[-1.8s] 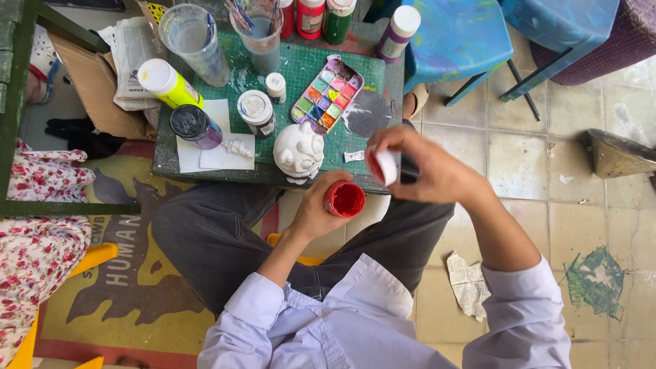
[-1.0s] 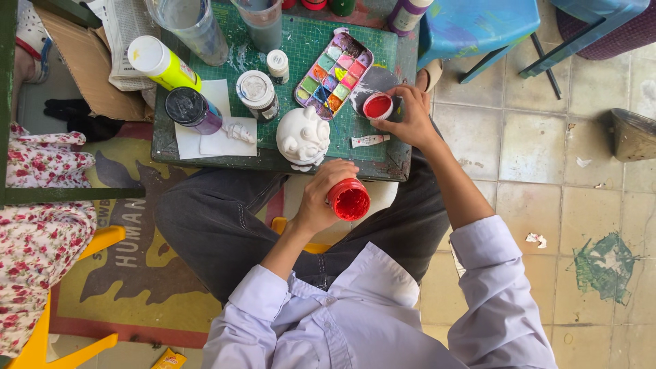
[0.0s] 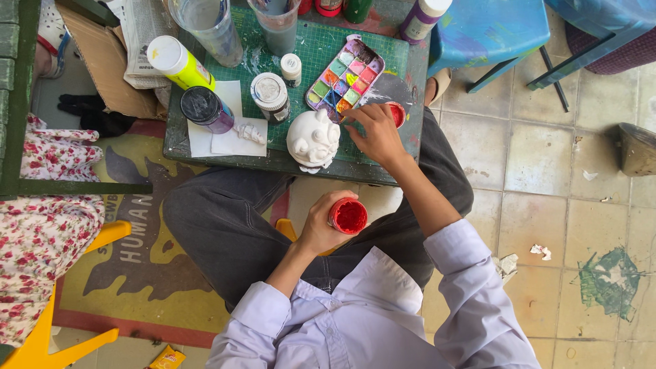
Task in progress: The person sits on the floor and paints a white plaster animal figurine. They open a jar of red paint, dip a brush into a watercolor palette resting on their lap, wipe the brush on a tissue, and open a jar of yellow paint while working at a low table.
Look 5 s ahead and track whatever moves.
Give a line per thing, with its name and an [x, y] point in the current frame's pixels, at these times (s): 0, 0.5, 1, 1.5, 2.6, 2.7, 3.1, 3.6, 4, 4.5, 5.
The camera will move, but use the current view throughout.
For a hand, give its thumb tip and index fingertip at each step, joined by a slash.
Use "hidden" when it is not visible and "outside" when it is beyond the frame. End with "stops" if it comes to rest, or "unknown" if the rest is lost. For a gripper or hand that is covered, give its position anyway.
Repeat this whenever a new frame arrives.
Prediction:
red paint jar: [347, 215] [345, 218] [342, 221] [338, 222] [314, 219] [316, 224] [332, 223] [329, 220] [329, 220] [331, 221] [325, 223]
thin blue paintbrush: hidden hidden hidden hidden [412, 250] [395, 258] [369, 246] [356, 226] [354, 220] [356, 222] [351, 232]
left hand: [365, 227]/[351, 196] [363, 231]/[348, 200] [361, 234]/[346, 203] [357, 234]/[342, 204] [327, 216]/[308, 189] [332, 222]/[311, 194] [342, 220]/[325, 191] [342, 218]/[323, 188] [342, 220]/[324, 190] stops
right hand: [350, 128]/[345, 114] [344, 136]/[339, 127] [343, 137]/[334, 129] [345, 134]/[336, 128] [440, 253]/[443, 245] [417, 262]/[425, 256] [384, 275]/[385, 255] [369, 247]/[365, 227] [364, 229]/[364, 220] [372, 224]/[368, 218] [364, 246]/[364, 235]

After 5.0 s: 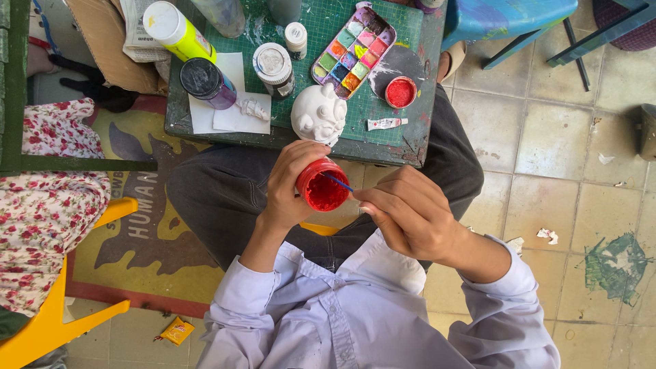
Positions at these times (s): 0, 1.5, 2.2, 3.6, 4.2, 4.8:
red paint jar: [323, 184] [319, 186] [318, 182] [298, 180] [333, 215] [332, 211]
thin blue paintbrush: [348, 188] [336, 189] [345, 191] [408, 166] [388, 69] [387, 71]
left hand: [341, 185]/[320, 153] [334, 177]/[314, 156] [336, 178]/[314, 154] [329, 189]/[291, 154] [355, 233]/[333, 191] [352, 228]/[331, 189]
right hand: [361, 202]/[361, 190] [343, 198]/[344, 190] [354, 194]/[353, 189] [468, 165]/[443, 168] [410, 79]/[403, 74] [401, 82]/[399, 77]

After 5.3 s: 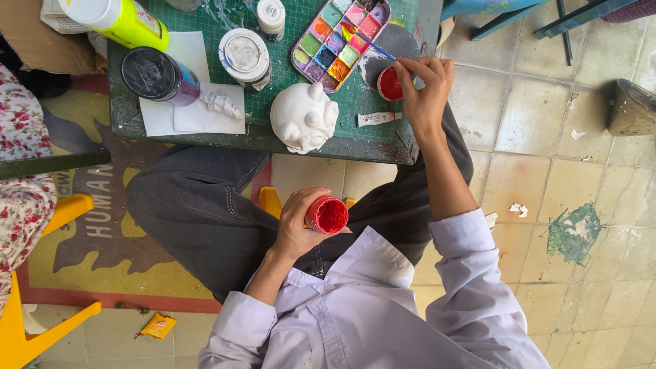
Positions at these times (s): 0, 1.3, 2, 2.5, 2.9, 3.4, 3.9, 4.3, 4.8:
thin blue paintbrush: [381, 50] [383, 54] [387, 47] [382, 53] [385, 53] [375, 15] [371, 20] [370, 14] [367, 12]
right hand: [397, 65]/[400, 59] [398, 71]/[401, 66] [402, 55]/[406, 55] [393, 66]/[397, 66] [401, 68]/[405, 66] [386, 10]/[392, 9] [383, 10]/[383, 10] [385, 6]/[382, 4] [381, 3]/outside

